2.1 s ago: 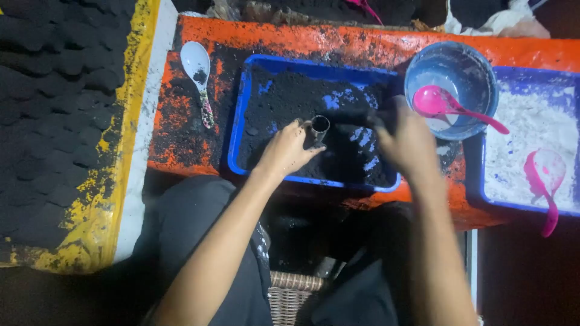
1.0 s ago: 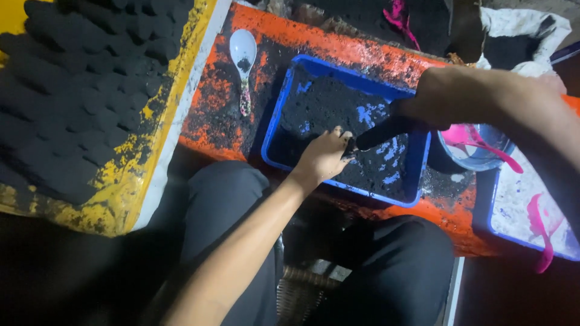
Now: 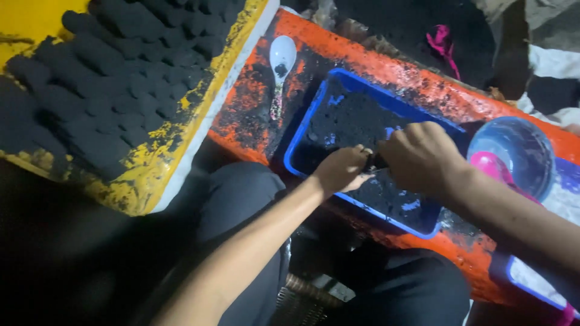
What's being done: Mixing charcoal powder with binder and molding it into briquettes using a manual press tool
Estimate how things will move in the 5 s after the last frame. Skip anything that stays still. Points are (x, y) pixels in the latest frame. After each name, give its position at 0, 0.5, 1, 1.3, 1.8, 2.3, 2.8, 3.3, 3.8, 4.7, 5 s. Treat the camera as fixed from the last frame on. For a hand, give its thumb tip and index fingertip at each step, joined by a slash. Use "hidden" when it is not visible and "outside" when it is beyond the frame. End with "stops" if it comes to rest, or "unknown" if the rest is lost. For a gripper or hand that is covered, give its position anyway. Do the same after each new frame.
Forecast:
silver metal tube mold: (368, 163) (367, 161) (372, 165) (390, 158) (368, 150) (360, 159) (374, 166) (377, 167) (383, 167) (408, 166) (423, 164)
black press plunger: (381, 160) (383, 161) (386, 162) (426, 189) (374, 199) (369, 203) (380, 202) (372, 204) (377, 215) (400, 204) (415, 207)
cylindrical charcoal briquette: hidden hidden hidden hidden hidden hidden (374, 125) (382, 126) (392, 125) (353, 119) (349, 118)
left hand: (373, 173)/(367, 167) (366, 170)/(365, 165) (373, 174)/(371, 157) (372, 153)/(374, 125) (374, 125)/(353, 125) (379, 141)/(367, 146) (393, 151)/(379, 157) (397, 152)/(383, 161) (403, 150)/(387, 158) (424, 154)/(393, 151) (351, 137)/(356, 104)
right hand: (397, 168)/(402, 162) (401, 160)/(403, 163) (387, 167)/(404, 173) (429, 196)/(426, 201) (357, 204)/(373, 192) (353, 204)/(393, 199) (367, 194)/(386, 179) (355, 196)/(395, 179) (397, 190)/(379, 210) (390, 191)/(407, 188) (407, 194)/(410, 188)

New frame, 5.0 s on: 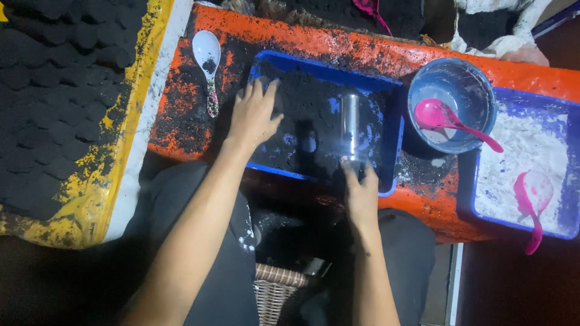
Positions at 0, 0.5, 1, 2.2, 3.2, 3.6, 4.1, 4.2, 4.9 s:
silver metal tube mold: (350, 125) (350, 119) (345, 123) (331, 129) (335, 126) (351, 117) (295, 117) (292, 117) (307, 119)
black press plunger: (353, 169) (360, 157) (361, 160) (352, 163) (356, 160) (351, 162) (301, 156) (301, 156) (359, 147)
cylindrical charcoal briquette: (264, 97) (251, 96) hidden outside hidden hidden hidden hidden hidden
left hand: (283, 116)/(278, 82) (270, 106)/(241, 75) outside outside unknown
right hand: (340, 158)/(346, 152) (343, 154)/(347, 149) (345, 154)/(350, 149) (338, 157)/(348, 149) (335, 155)/(340, 150) (350, 152)/(347, 142) (304, 159)/(312, 148) (310, 162)/(316, 155) (361, 154)/(387, 143)

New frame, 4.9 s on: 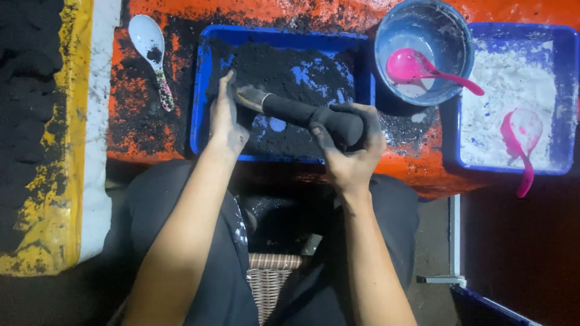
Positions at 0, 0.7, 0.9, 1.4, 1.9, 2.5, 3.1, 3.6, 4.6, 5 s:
silver metal tube mold: (251, 98) (283, 90) (243, 64) (243, 54) (131, 68) (128, 81) stops
black press plunger: (317, 119) (373, 101) (330, 91) (274, 114) (205, 118) (123, 124) stops
left hand: (234, 68)/(244, 84) (240, 65)/(247, 67) (214, 60)/(202, 72) (254, 81)/(246, 77) (146, 93)/(113, 76) (237, 108)/(228, 76) (238, 87)/(233, 72) (246, 52)/(224, 51) (219, 39)/(221, 46) (275, 118)/(238, 65)
right hand: (313, 126)/(339, 109) (398, 99)/(404, 94) (332, 108)/(345, 95) (241, 128)/(271, 97) (290, 123)/(301, 107) (260, 120)/(291, 74) (268, 93)/(267, 79) (267, 81)/(295, 51) (262, 101)/(263, 80) (293, 82)/(292, 69)

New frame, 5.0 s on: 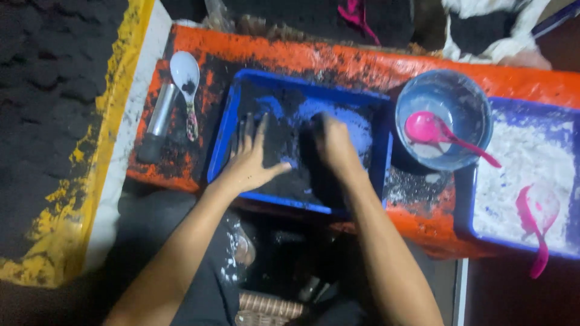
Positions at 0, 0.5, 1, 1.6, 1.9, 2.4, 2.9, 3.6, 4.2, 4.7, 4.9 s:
round blue bowl: (444, 120) (444, 120) (444, 120) (441, 119) (402, 77) (284, 80) (287, 88) (287, 101) (284, 114) (286, 114) (290, 115)
pink plastic ladle: (440, 132) (440, 132) (440, 132) (440, 132) (404, 93) (295, 93) (326, 93) (311, 117) (306, 132) (306, 136) (306, 138)
left hand: (293, 169)/(266, 116) (322, 150)/(325, 129) (300, 160)/(305, 122) (304, 142)/(298, 124) (313, 127)/(293, 100) (239, 85)/(236, 79) (235, 92)/(236, 78) (230, 97)/(224, 82) (235, 101)/(242, 89) (239, 106)/(244, 90) (243, 106)/(236, 90)
right hand: (314, 134)/(315, 123) (348, 113)/(350, 109) (345, 140)/(352, 123) (454, 159)/(452, 160) (407, 132)/(410, 133) (329, 117)/(342, 115) (328, 102)/(331, 94) (319, 118)/(315, 120) (315, 143)/(309, 129) (313, 148)/(309, 134) (310, 149)/(308, 138)

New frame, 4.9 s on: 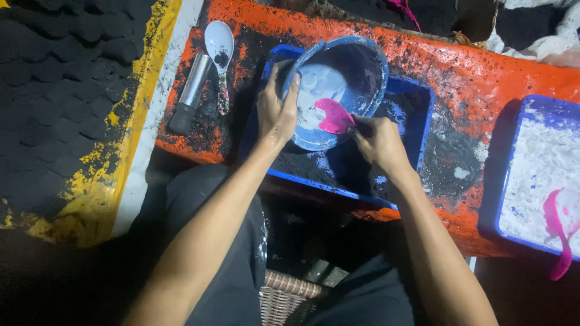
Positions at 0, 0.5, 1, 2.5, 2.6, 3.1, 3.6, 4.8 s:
round blue bowl: (333, 92) (339, 82) (375, 29) (359, 67) (344, 76) (348, 68) (346, 83) (346, 89)
pink plastic ladle: (343, 119) (338, 112) (375, 58) (377, 117) (366, 115) (376, 99) (329, 111) (347, 119)
left hand: (296, 77)/(283, 61) (298, 72)/(281, 56) (273, 39)/(272, 36) (323, 57)/(305, 58) (315, 56)/(292, 71) (312, 71)/(296, 59) (305, 68)/(294, 66) (307, 80)/(280, 62)
right hand: (351, 129)/(349, 118) (350, 127)/(344, 115) (376, 97)/(396, 73) (413, 103)/(427, 96) (378, 116)/(400, 114) (374, 124)/(407, 103) (352, 121)/(348, 119) (360, 131)/(351, 113)

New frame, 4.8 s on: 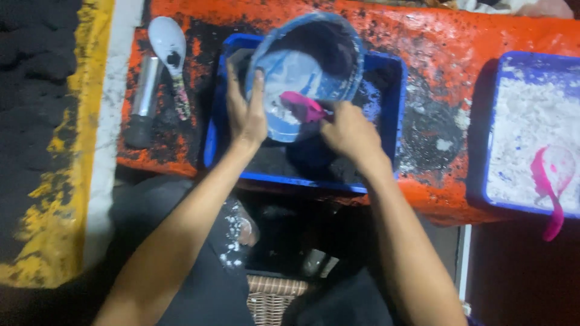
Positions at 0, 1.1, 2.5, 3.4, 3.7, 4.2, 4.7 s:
round blue bowl: (304, 77) (301, 79) (224, 36) (229, 39) (233, 40) (237, 35) (238, 28)
pink plastic ladle: (311, 110) (297, 115) (340, 93) (339, 87) (340, 88) (343, 85) (336, 80)
left hand: (257, 74)/(228, 57) (246, 78)/(248, 63) (169, 39)/(153, 25) (174, 37)/(150, 24) (179, 36)/(152, 19) (184, 34)/(159, 16) (181, 30)/(161, 19)
right hand: (325, 121)/(315, 102) (301, 126)/(300, 112) (337, 97)/(338, 89) (329, 89)/(338, 78) (351, 86)/(351, 90) (342, 82)/(345, 74) (334, 74)/(337, 66)

